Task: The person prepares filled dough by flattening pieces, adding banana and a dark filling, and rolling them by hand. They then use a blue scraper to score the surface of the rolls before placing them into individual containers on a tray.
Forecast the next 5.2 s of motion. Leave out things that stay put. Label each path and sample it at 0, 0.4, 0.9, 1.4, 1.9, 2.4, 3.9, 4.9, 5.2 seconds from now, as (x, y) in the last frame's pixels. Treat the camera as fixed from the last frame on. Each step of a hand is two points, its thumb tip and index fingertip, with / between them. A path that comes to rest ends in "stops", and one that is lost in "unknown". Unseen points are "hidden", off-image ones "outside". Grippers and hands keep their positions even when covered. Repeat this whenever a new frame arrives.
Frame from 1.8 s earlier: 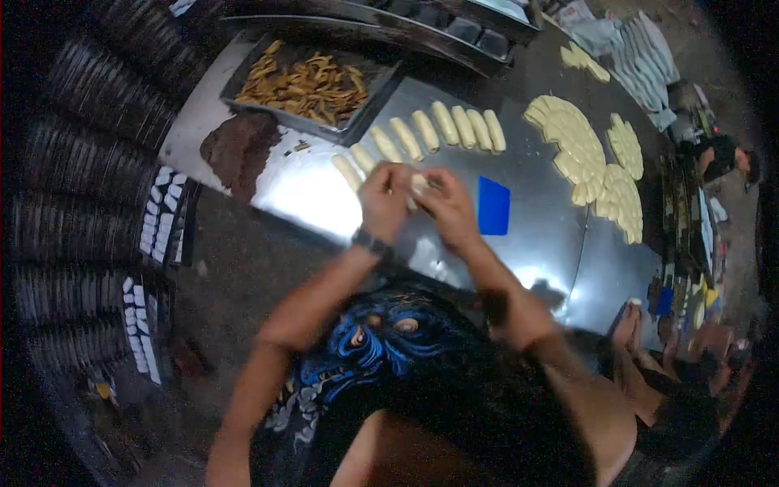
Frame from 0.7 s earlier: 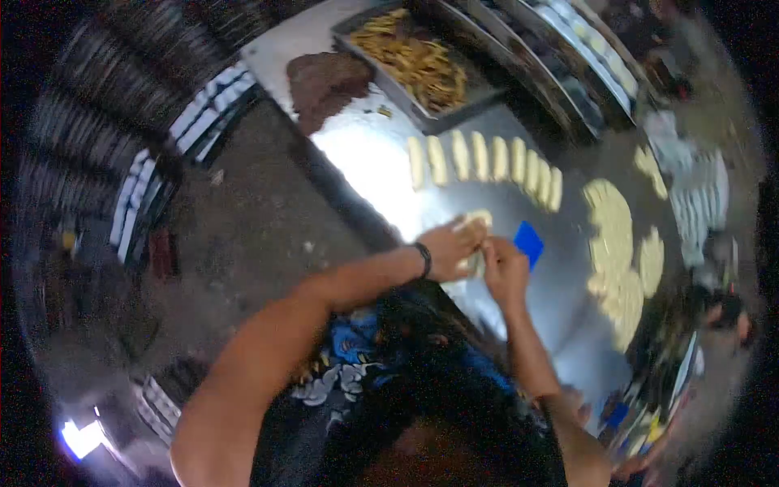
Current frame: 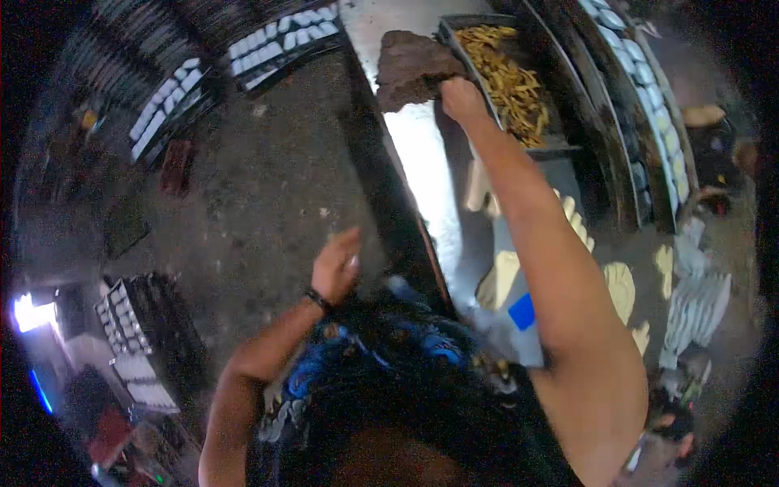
pale dough piece: (498, 281) (498, 281) (498, 281) (498, 281) (498, 281) (498, 281) (485, 307) (525, 299) (603, 280)
small lump of dark filling: (446, 84) (514, 222) (510, 248) (506, 271) (506, 271) (506, 271) hidden hidden hidden
banana slice: hidden hidden hidden hidden (532, 89) (518, 254) hidden hidden hidden
left hand: (358, 260)/(362, 248) (449, 315)/(477, 293) (465, 294)/(473, 288) (434, 158)/(433, 156) (439, 162)/(437, 166) (470, 217)/(474, 212) (453, 326)/(469, 314) (465, 267)/(467, 265) (496, 282)/(501, 278)
right hand: (448, 96)/(449, 96) (519, 228)/(517, 213) (534, 235)/(555, 216) (554, 135)/(553, 130) (542, 95)/(543, 91) (524, 261)/(528, 251) (479, 330)/(482, 316) (521, 306)/(538, 292) (594, 289)/(607, 286)

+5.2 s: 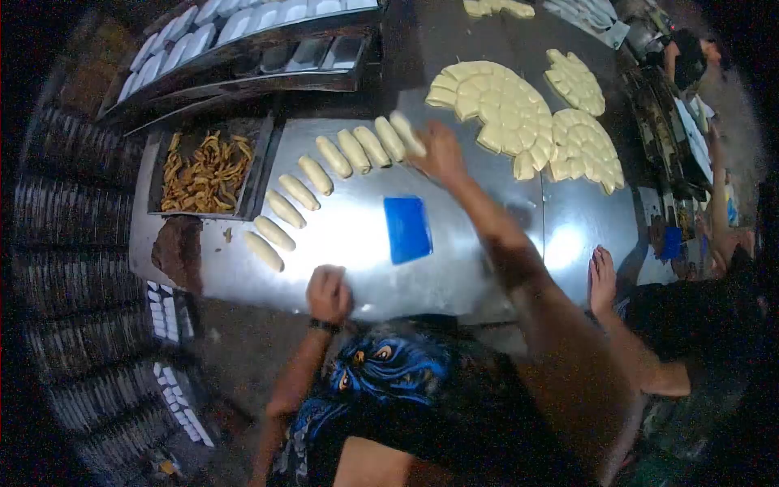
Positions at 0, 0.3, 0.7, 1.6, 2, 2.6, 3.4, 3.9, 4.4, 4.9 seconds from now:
blue plastic scraper: (408, 229) (408, 229) (408, 229) (408, 229) (408, 229) (404, 223) (353, 128) (356, 143) (379, 159) (425, 137)
flat pale dough piece: hidden (466, 119) (454, 136) (374, 162) (357, 268) (337, 258) stops
left hand: (342, 279)/(343, 271) (346, 271)/(344, 261) (331, 265)/(334, 261) (245, 318)/(273, 307) (352, 272)/(336, 245) (255, 240)/(257, 228) (216, 191)/(215, 174) stops
right hand: (419, 146)/(423, 127) (467, 118)/(459, 107) (466, 140)/(457, 134) (300, 330)/(301, 308) (355, 293)/(361, 281) (392, 236)/(433, 209) (361, 116)/(403, 102) (373, 124)/(411, 118) (394, 146)/(437, 138) (426, 141)/(446, 137)

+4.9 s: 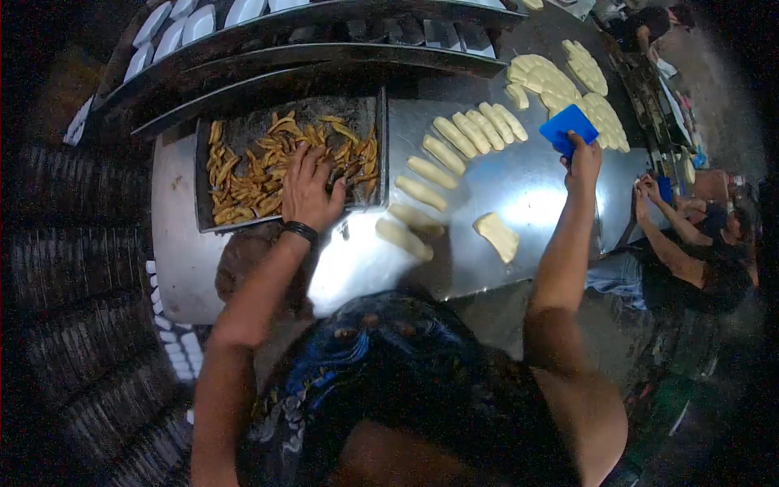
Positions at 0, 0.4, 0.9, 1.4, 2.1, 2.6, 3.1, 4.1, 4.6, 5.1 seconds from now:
blue plastic scraper: (567, 129) (466, 136) (460, 132) (479, 160) (425, 183) (443, 198) (456, 212) (442, 222) (533, 198) (527, 175)
left hand: (338, 182)/(329, 165) (340, 186)/(330, 167) (339, 186)/(330, 168) (341, 186)/(328, 164) (341, 189)/(333, 172) (341, 187)/(331, 167) (342, 188)/(334, 171) (339, 189)/(332, 171) (368, 241)/(369, 236) (382, 239)/(370, 238)
right hand: (567, 132)/(574, 129) (468, 133)/(483, 128) (461, 130)/(475, 127) (480, 153)/(491, 146) (423, 184)/(441, 172) (445, 199)/(462, 187) (460, 214)/(473, 197) (436, 242)/(456, 224) (535, 205)/(537, 193) (501, 113)/(505, 110)

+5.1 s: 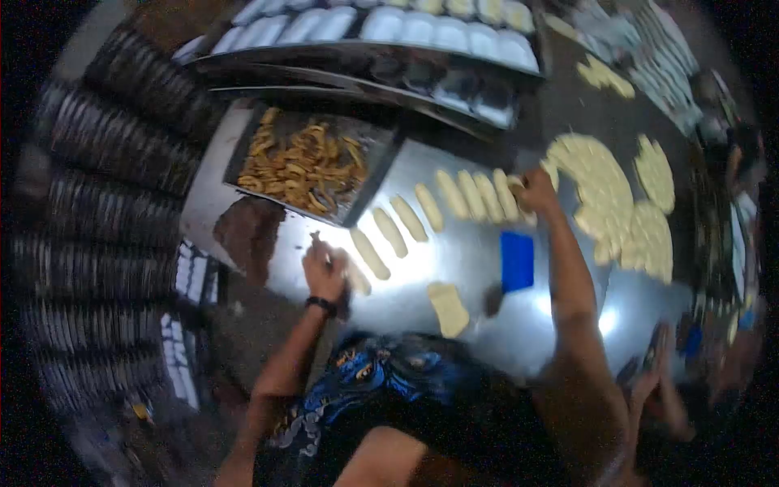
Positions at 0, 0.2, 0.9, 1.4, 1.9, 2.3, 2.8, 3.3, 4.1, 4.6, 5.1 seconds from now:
pale dough piece: (522, 198) (524, 202) outside (383, 11) (389, 27) stops
filled dough roll: (354, 273) (358, 279) (279, 243) (263, 143) outside (335, 26) stops
filled dough roll: (370, 253) (370, 253) (370, 253) (370, 253) (370, 253) (370, 253) (370, 253) (371, 256) (216, 117) (248, 15) (254, 22)
filled dough roll: (409, 218) (409, 218) (409, 218) (409, 218) (409, 218) (409, 218) (409, 218) (378, 166) (321, 60) (303, 28) (303, 28)
left hand: (340, 254)/(331, 249) (347, 258)/(337, 252) (281, 245)/(273, 238) (251, 129)/(245, 122) (320, 45)/(310, 40) (324, 55)/(313, 35) (347, 247)/(346, 248) (371, 252)/(364, 250) (201, 114)/(196, 110) (220, 81)/(220, 76) (248, 205)/(254, 201)
right hand: (512, 185)/(521, 184) (517, 197)/(526, 181) outside (313, 10)/(312, 2) outside outside (394, 207)/(392, 189) (364, 158)/(359, 125) (216, 54)/(222, 47) (239, 9)/outside (207, 56)/(216, 55)

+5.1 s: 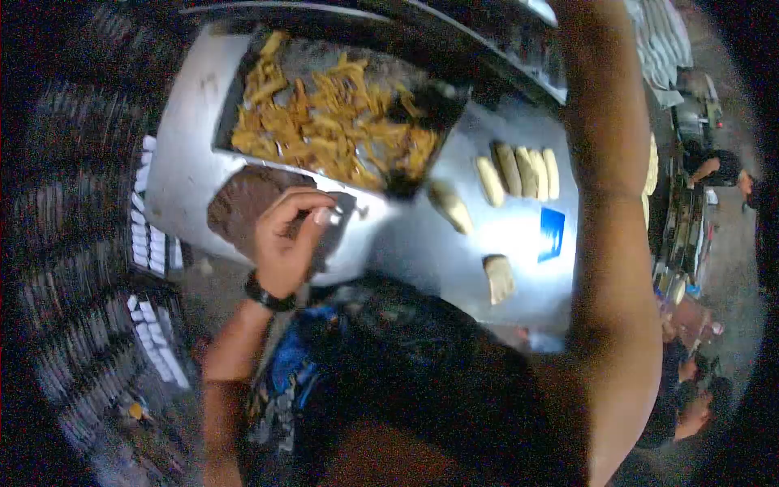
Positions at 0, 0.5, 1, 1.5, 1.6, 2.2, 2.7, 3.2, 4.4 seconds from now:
filled dough roll: (450, 207) (450, 207) (463, 222) (306, 226) (260, 213) outside outside outside outside
filled dough roll: (489, 180) (489, 180) (506, 211) hidden hidden outside stops
filled dough roll: (509, 169) (509, 169) (509, 169) (509, 169) (509, 169) (509, 169) (509, 169) (509, 169) (516, 190)
filled dough roll: (526, 172) (526, 172) (526, 172) (526, 172) (526, 172) (526, 172) (526, 172) (526, 172) (631, 12)
left hand: (325, 211)/(328, 202) (449, 220)/(436, 193) (465, 208)/(452, 206) (296, 222)/(286, 210) (246, 217)/(234, 205) unknown
right hand: outside (480, 172)/(484, 151) (516, 219)/(517, 183) unknown

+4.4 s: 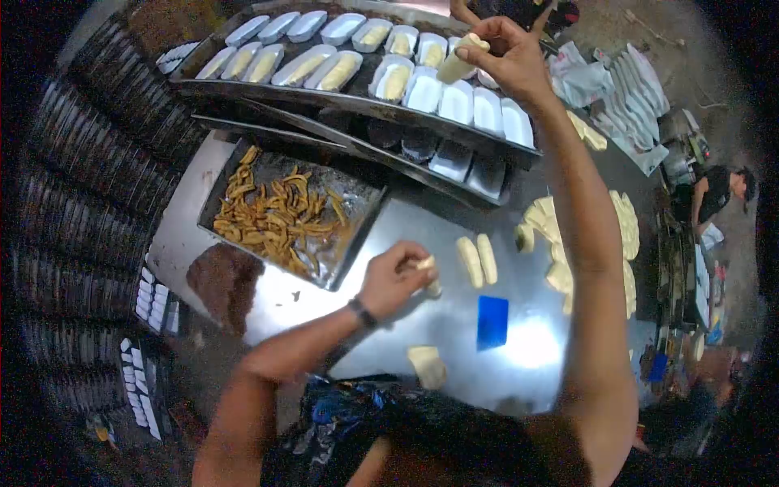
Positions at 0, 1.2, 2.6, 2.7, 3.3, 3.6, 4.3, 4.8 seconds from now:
filled dough roll: (430, 275) (455, 104) (455, 104) (455, 104) (455, 104) (455, 104) hidden hidden
filled dough roll: (463, 58) (425, 91) (425, 91) (425, 91) (425, 91) (425, 91) hidden hidden
filled dough roll: (470, 262) (470, 262) (410, 281) (406, 280) (555, 98) (523, 127) hidden hidden
filled dough roll: (487, 258) (487, 258) (508, 94) (494, 113) (497, 118) (497, 118) hidden hidden
left hand: (431, 271)/(424, 258) (391, 209)/(398, 207) (412, 283)/(407, 268) (406, 281)/(403, 264) (505, 137)/(501, 130) (388, 272)/(385, 274) (305, 360)/(311, 358) (431, 383)/(440, 357)
right hand: (459, 54)/(469, 38) (456, 79)/(466, 63) (511, 76)/(512, 66) (496, 88)/(499, 85) (550, 90)/(554, 72) (528, 110)/(533, 102) (432, 344)/(425, 335) (430, 374)/(424, 369)

